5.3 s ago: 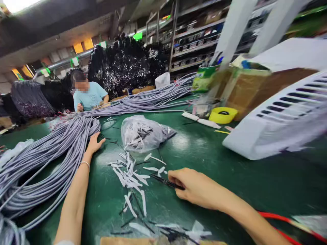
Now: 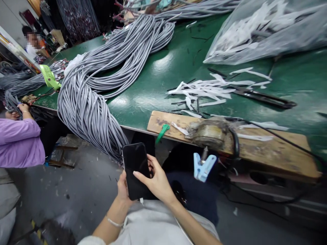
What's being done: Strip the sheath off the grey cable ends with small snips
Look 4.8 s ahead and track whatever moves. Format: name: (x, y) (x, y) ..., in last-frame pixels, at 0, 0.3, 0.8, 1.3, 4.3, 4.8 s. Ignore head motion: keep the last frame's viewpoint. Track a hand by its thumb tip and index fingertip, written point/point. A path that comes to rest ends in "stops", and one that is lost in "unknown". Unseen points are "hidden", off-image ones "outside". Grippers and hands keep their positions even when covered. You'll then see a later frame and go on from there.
left hand: (126, 169)/(140, 168) (124, 166)/(141, 164) (123, 163)/(143, 162) (124, 162)/(144, 161) unknown
right hand: (135, 169)/(141, 154) (134, 178)/(140, 153) (143, 176)/(142, 153) (146, 178)/(145, 151) (137, 189)/(135, 187) (175, 189)/(167, 190)

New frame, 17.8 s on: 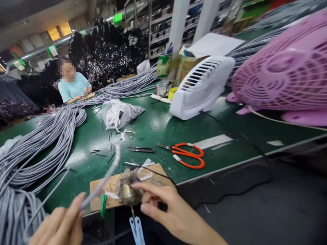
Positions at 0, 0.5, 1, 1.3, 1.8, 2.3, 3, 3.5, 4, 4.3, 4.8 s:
single grey cable: (102, 184) (123, 203) (122, 180) (112, 161) (110, 161) (111, 163) (111, 155) (110, 154) (112, 152) (112, 156) (111, 157)
left hand: (83, 205)/(89, 194) (105, 207)/(114, 195) (122, 178)/(128, 177) (116, 157)/(111, 167) (112, 161)/(116, 154) (114, 162)/(117, 162) (110, 158)/(114, 152) (112, 157)/(112, 154) (114, 159)/(113, 157) (112, 157)/(117, 157) (110, 158)/(117, 165)
right hand: (138, 206)/(130, 189) (135, 199)/(132, 205) (149, 172)/(141, 169) (141, 137)/(139, 140) (132, 133)/(130, 136) (110, 149)/(116, 155) (115, 149)/(114, 154) (116, 153)/(117, 162) (115, 154)/(117, 161) (115, 154)/(116, 164) (115, 157)/(118, 166)

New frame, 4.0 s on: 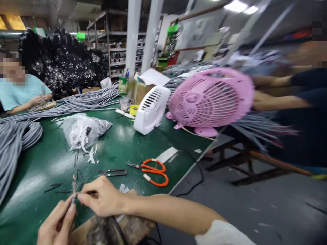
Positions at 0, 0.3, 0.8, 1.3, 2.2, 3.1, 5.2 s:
single grey cable: (74, 193) (74, 200) (73, 203) (75, 205) (77, 204) (68, 200) (34, 205)
left hand: (78, 206)/(77, 197) (74, 203)/(82, 198) (72, 206)/(82, 212) (74, 209)/(83, 209) (75, 210)/(80, 197) (66, 202)/(78, 206) (46, 199)/(52, 214)
right hand: (79, 197)/(82, 205) (79, 198)/(81, 212) (78, 203)/(84, 215) (78, 203)/(85, 217) (79, 203)/(84, 216) (80, 200)/(86, 212) (73, 239)/outside

